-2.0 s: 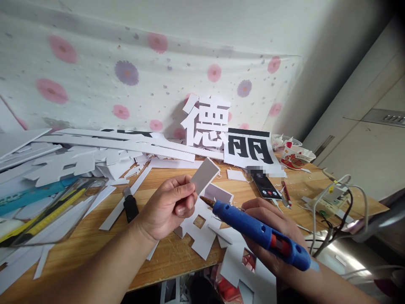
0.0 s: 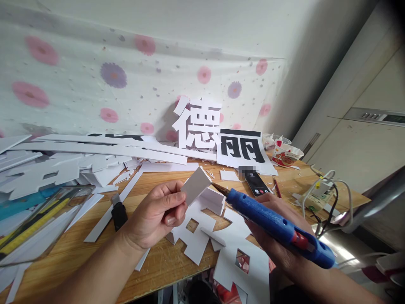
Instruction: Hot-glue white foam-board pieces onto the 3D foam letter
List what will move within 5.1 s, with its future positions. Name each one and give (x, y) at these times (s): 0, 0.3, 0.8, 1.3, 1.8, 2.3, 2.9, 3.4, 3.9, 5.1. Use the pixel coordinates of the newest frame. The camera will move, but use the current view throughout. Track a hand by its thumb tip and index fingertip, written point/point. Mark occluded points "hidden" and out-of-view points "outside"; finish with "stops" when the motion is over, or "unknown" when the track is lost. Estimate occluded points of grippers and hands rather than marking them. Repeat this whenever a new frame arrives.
blue hot glue gun: (278, 226) (272, 218) (308, 203) (325, 199) (327, 200) (330, 202) (331, 203) (328, 203) (325, 203) (322, 204)
small white foam-board rectangle: (196, 184) (195, 185) (189, 194) (196, 200) stops
left hand: (187, 194)/(181, 198) (186, 194)/(181, 198) (179, 192)/(174, 198) (185, 213)/(176, 220) (181, 219)/(177, 224) (179, 220)/(177, 225) stops
right hand: (252, 223)/(248, 217) (252, 219)/(252, 219) (273, 208)/(276, 208) (289, 205)/(291, 202) unknown

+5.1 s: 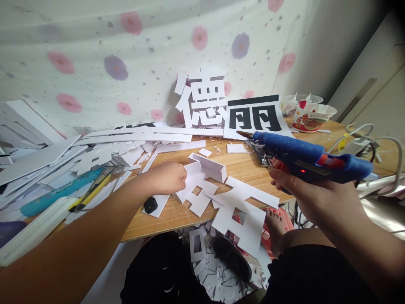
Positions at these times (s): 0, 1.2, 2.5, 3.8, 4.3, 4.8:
blue hot glue gun: (307, 159) (310, 159) (302, 159) (296, 161) (296, 160) (303, 162)
left hand: (178, 186)/(175, 187) (184, 180)/(172, 184) (174, 191)/(185, 189) (175, 192)/(183, 189) (174, 192)/(183, 189) (184, 185)/(180, 191)
right hand: (270, 170)/(275, 168) (272, 170)/(278, 168) (266, 172)/(271, 169) (263, 173)/(267, 171) (263, 173)/(267, 169) (269, 174)/(273, 170)

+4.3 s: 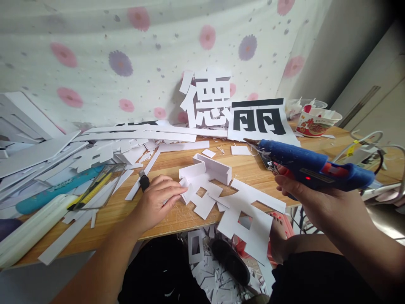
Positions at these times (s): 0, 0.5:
left hand: (179, 193)/(189, 190) (189, 186)/(185, 192)

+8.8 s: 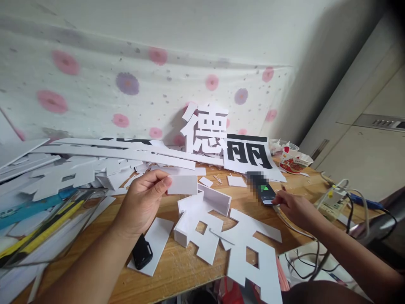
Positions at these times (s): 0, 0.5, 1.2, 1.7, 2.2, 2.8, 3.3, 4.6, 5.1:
small white foam-board rectangle: (182, 184) (200, 191) (197, 191) (197, 190) (198, 189) (199, 190) (201, 190) (197, 190) (196, 187)
left hand: (173, 179)/(171, 183) (191, 192)/(187, 190) (190, 191)/(186, 190) (188, 190)/(184, 192) (187, 190)/(182, 193) (189, 190)/(184, 194) (190, 191)/(186, 195) (189, 189)/(185, 195) (187, 187)/(183, 193)
right hand: (283, 204)/(278, 206) (283, 204)/(278, 205) (283, 203)/(276, 203) (283, 204)/(277, 204) (283, 204)/(277, 205) (284, 206)/(277, 205) (215, 199)/(206, 193) (199, 202)/(204, 211) (226, 214)/(222, 187)

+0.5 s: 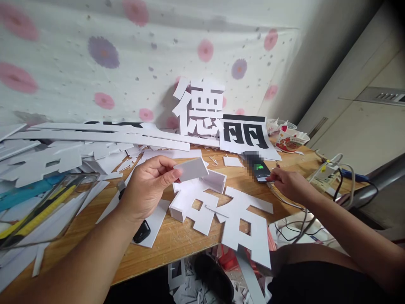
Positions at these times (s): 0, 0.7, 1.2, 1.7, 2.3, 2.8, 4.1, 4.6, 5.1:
right hand: (276, 181)/(270, 182) (275, 180)/(269, 181) (276, 181)/(270, 181) (275, 181)/(269, 182) (276, 182)/(270, 182) (206, 176)/(198, 172) (191, 181)/(197, 189) (218, 190)/(215, 165) (276, 172)/(272, 174)

